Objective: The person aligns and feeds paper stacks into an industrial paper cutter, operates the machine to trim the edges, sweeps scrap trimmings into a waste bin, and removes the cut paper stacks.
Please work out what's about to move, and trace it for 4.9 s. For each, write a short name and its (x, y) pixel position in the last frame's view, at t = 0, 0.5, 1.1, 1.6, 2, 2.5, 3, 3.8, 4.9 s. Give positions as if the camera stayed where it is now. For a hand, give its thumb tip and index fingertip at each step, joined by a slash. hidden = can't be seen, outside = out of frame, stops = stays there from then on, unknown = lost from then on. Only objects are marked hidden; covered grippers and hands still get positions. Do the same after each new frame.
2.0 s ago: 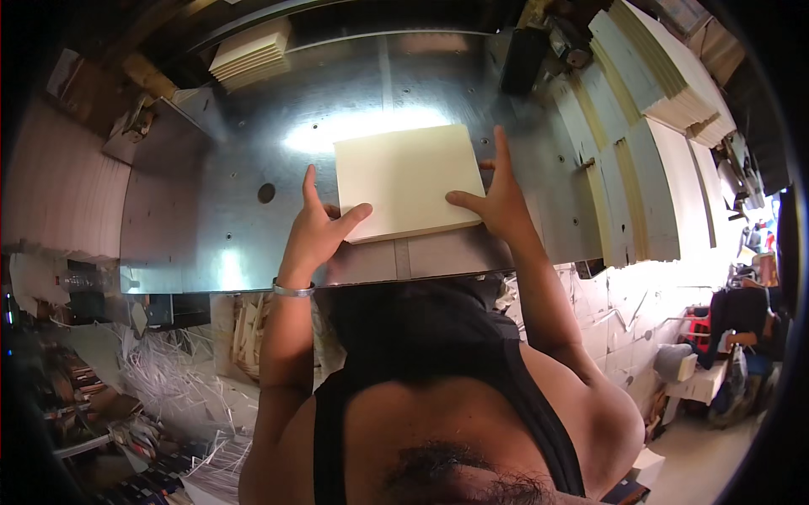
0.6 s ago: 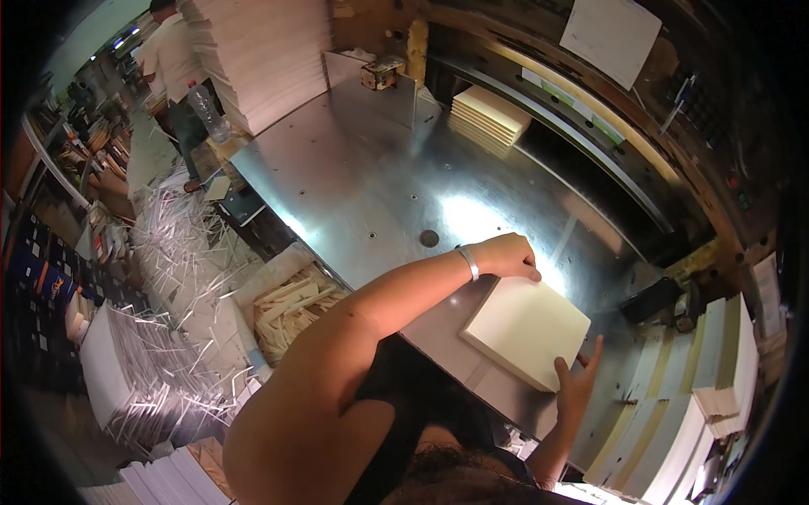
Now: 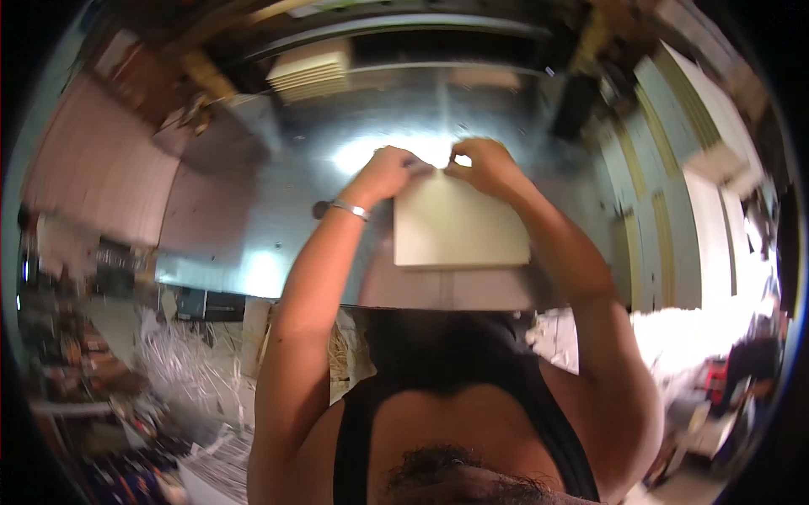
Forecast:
stack of cream paper blocks: (460, 222) (455, 221) (457, 214) (441, 176) (401, 95) (384, 59) stops
left hand: (428, 168)/(420, 168) (424, 169)/(415, 169) (426, 169)/(419, 175) (384, 114)/(381, 113) (327, 112)/(335, 112) (337, 107)/(347, 109) (343, 107)/(354, 109) stops
right hand: (448, 172)/(454, 161) (498, 168)/(505, 159) (480, 267)/(477, 241) (465, 217)/(453, 188) (429, 129)/(413, 103) (409, 74)/(398, 53) (403, 66)/(396, 45) (397, 56)/(396, 44) (398, 62)/(399, 46)

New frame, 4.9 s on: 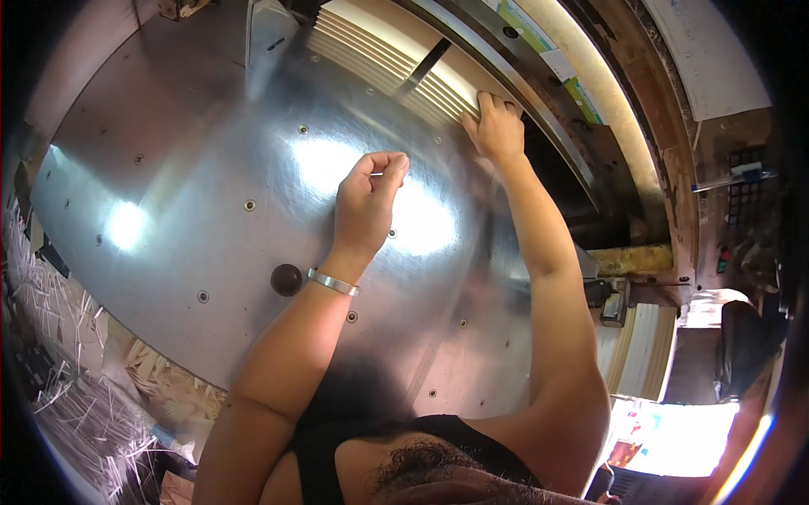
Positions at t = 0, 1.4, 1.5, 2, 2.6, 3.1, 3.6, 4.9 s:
stack of cream paper blocks: (458, 88) (476, 106) (473, 102) (475, 102) (475, 102) (482, 103) stops
left hand: (402, 159)/(403, 160) (438, 94)/(403, 66) (440, 87)/(398, 61) (440, 87)/(398, 61) (441, 91)/(396, 60) (471, 120)/(441, 92) (483, 124)/(444, 97) (463, 114)/(459, 113)
right hand: (468, 114)/(483, 100) (486, 125)/(501, 123) (483, 126)/(498, 125) (478, 127)/(502, 124) (480, 128)/(503, 125) (479, 130)/(503, 126) (482, 132)/(504, 128) (477, 130)/(497, 130)

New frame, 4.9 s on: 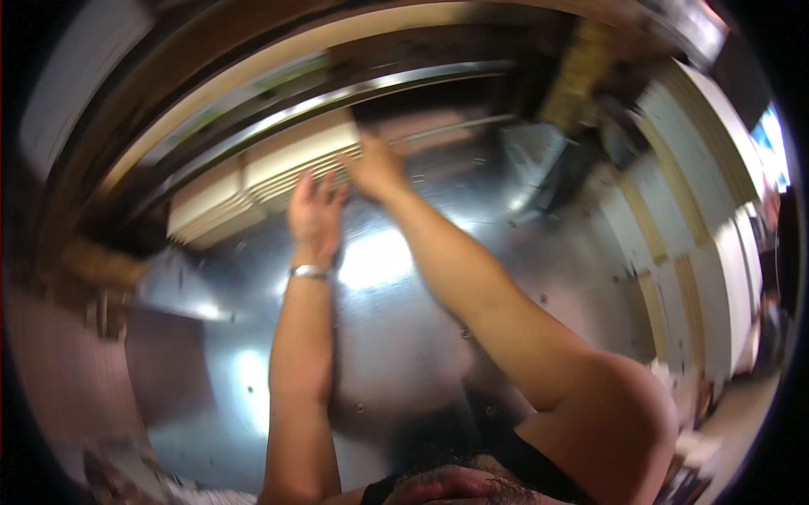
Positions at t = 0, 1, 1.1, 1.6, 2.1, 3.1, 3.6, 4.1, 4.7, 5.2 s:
stack of cream paper blocks: (731, 297) (731, 297) (731, 297) (731, 297) (731, 297) (616, 389) (581, 456) (523, 457) (496, 422) (495, 423)
right hand: (336, 159)/(354, 131) (496, 380)/(507, 328) (486, 382)/(495, 329) (492, 381)/(498, 335) (683, 366)/(721, 348) (594, 433)/(612, 426) (557, 440)/(614, 391) (525, 426)/(533, 371) (533, 417)/(534, 373) (524, 422)/(528, 388)

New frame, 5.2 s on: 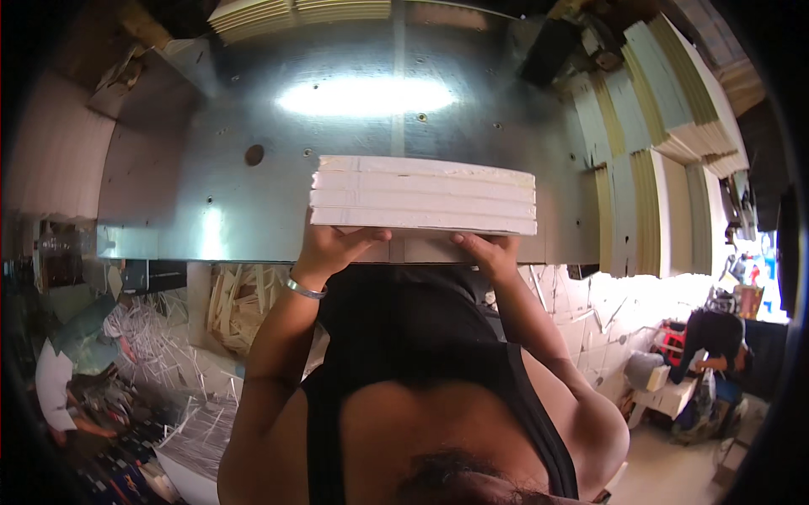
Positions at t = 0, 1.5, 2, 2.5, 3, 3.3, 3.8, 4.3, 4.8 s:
stack of cream paper blocks: (423, 198) (431, 181) (436, 184) (437, 179) (446, 174) (448, 177) (473, 162) (462, 160) (462, 176)
left hand: (390, 242)/(369, 183) (384, 205)/(368, 169) (385, 213)/(363, 169) (387, 209)/(372, 174) (397, 213)/(350, 157) (397, 214)/(341, 156) (418, 216)/(385, 152) (416, 219)/(382, 159) (414, 230)/(378, 166)
right hand: (452, 237)/(465, 202) (671, 229)/(675, 201) (557, 207)/(519, 158) (470, 222)/(483, 197) (472, 214)/(489, 190) (476, 213)/(493, 190) (491, 198)/(495, 179) (485, 198)/(490, 173) (487, 208)/(490, 190)

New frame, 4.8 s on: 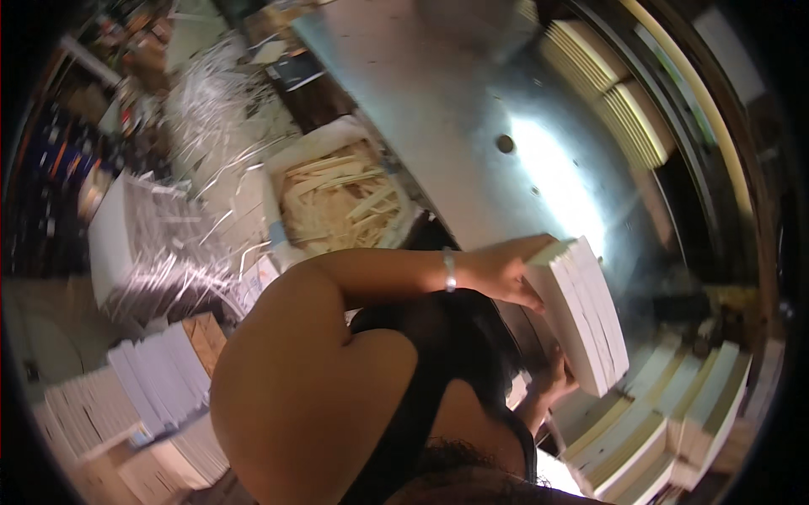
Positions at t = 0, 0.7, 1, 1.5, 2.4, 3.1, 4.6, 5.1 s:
stack of cream paper blocks: (579, 316) (557, 307) (558, 313) (571, 317) (541, 295) (577, 282) (571, 289) (569, 287)
left hand: (541, 315)/(571, 260) (518, 288)/(535, 241) (513, 287)/(534, 245) (527, 294)/(551, 234) (497, 266)/(517, 236) (524, 251)/(544, 204) (608, 257)/(595, 251) (606, 251)/(594, 245)
right hand: (560, 346)/(572, 339) (538, 348)/(555, 342) (535, 355)/(546, 355) (548, 349)/(561, 347) (532, 351)/(561, 340) (559, 345)/(609, 341) (575, 341)/(604, 345) (575, 341)/(603, 345)

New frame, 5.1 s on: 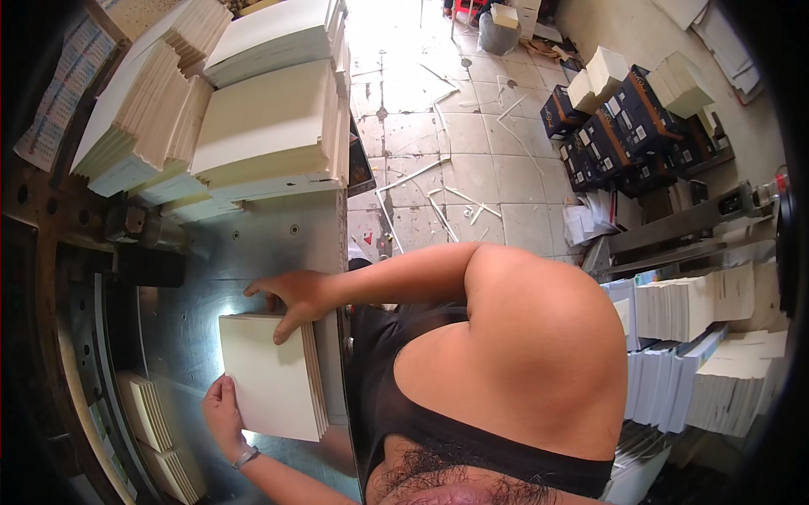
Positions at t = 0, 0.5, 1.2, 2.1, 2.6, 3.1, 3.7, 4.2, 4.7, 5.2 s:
stack of cream paper blocks: (273, 376) (272, 374) (274, 368) (194, 360) (144, 339) (130, 337) (128, 330) (132, 329) stops
left hand: (225, 376)/(233, 377) (224, 374)/(231, 377) (235, 366)/(237, 365) (173, 419)/(170, 419) (177, 407)/(174, 407) (177, 406)/(175, 406) (176, 404)/(174, 402) (181, 406)/(179, 404) (185, 410)/(183, 406) (187, 416)/(184, 411)
right hand: (285, 342)/(254, 291) (280, 336)/(259, 291) (331, 367)/(293, 382) (221, 351)/(203, 357) (165, 326)/(149, 332) (149, 322)/(134, 328) (141, 318)/(125, 322) (147, 340)/(136, 313) (147, 353)/(139, 320) (149, 362)/(138, 324)

